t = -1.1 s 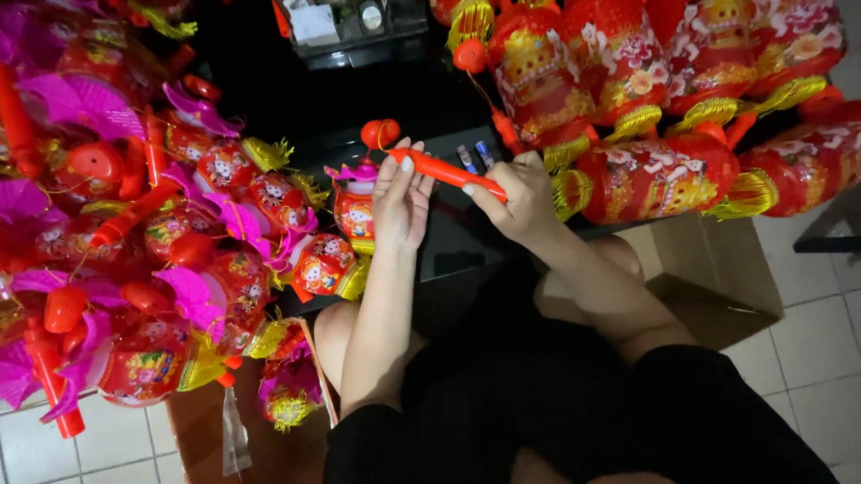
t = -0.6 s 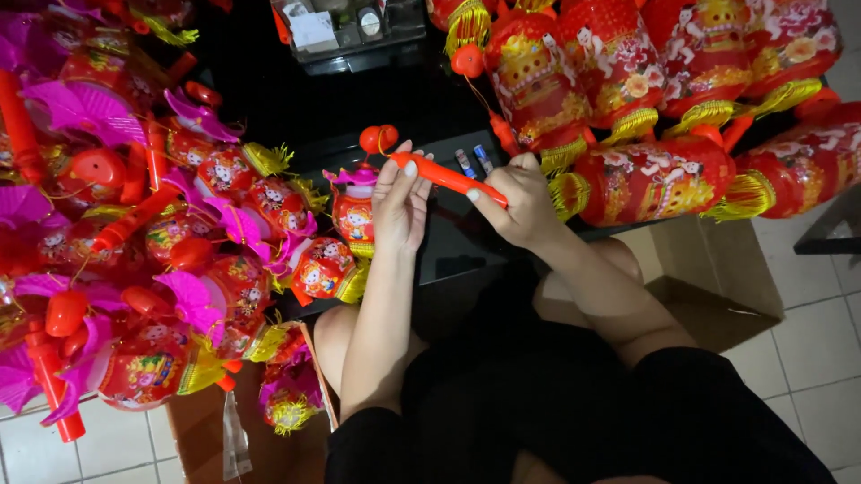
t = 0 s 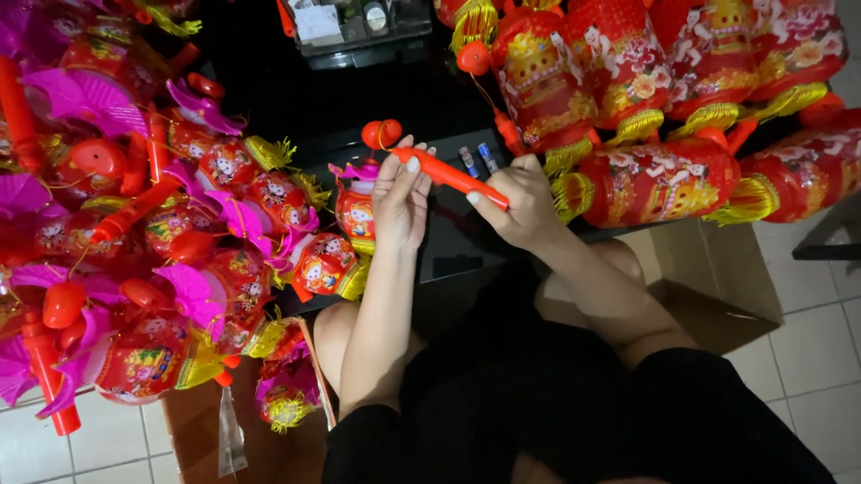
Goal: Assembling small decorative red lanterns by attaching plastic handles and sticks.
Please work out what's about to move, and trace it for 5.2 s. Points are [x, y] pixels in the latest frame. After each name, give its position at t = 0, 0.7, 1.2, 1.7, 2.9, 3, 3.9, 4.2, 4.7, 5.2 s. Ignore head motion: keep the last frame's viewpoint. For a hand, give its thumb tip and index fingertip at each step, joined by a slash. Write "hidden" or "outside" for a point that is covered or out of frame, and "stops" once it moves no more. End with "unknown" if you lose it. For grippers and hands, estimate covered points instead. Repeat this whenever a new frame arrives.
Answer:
red plastic lantern handle stick: [451, 176] [449, 175] [450, 169] [454, 175] [465, 181] [465, 182] [493, 188] [517, 199] [563, 144] [497, 173]
small red lantern with pink top and yellow tassel: [358, 207] [358, 207] [358, 207] [358, 207] [375, 203] [375, 203] [399, 201] [454, 206] [485, 218] [426, 190]
left hand: [416, 161]/[409, 138] [411, 161]/[401, 137] [422, 162]/[408, 137] [432, 166]/[417, 140] [455, 179]/[436, 149] [455, 180]/[439, 146] [447, 237]/[441, 173] [410, 225]/[376, 151] [479, 253]/[487, 201] [406, 187]/[410, 162]
right hand: [471, 194]/[488, 193] [469, 196]/[484, 190] [475, 186]/[478, 176] [464, 188]/[468, 178] [460, 194]/[468, 171] [469, 189]/[465, 178] [502, 181]/[484, 196] [523, 215]/[498, 205] [585, 150]/[523, 131] [505, 159]/[489, 152]

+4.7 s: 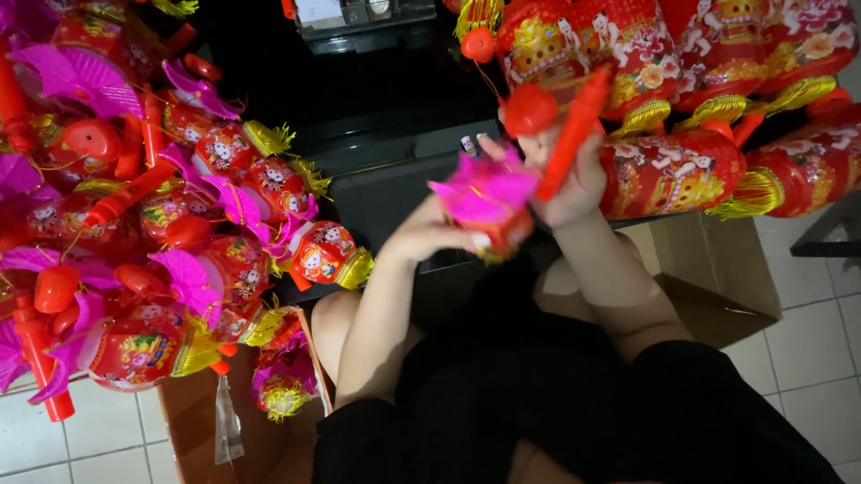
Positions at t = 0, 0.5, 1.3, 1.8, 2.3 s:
red plastic lantern handle stick: [572, 134] [501, 165] [489, 177] [511, 151] [492, 178]
small red lantern with pink top and yellow tassel: [491, 210] [429, 181] [431, 181] [437, 180] [439, 208]
left hand: [482, 245]/[490, 193] [409, 178]/[412, 152] [410, 174]/[417, 163] [451, 221]/[422, 156] [435, 233]/[448, 246]
right hand: [594, 141]/[530, 120] [509, 151]/[493, 144] [490, 162]/[479, 160] [484, 171]/[492, 172] [518, 229]/[500, 219]

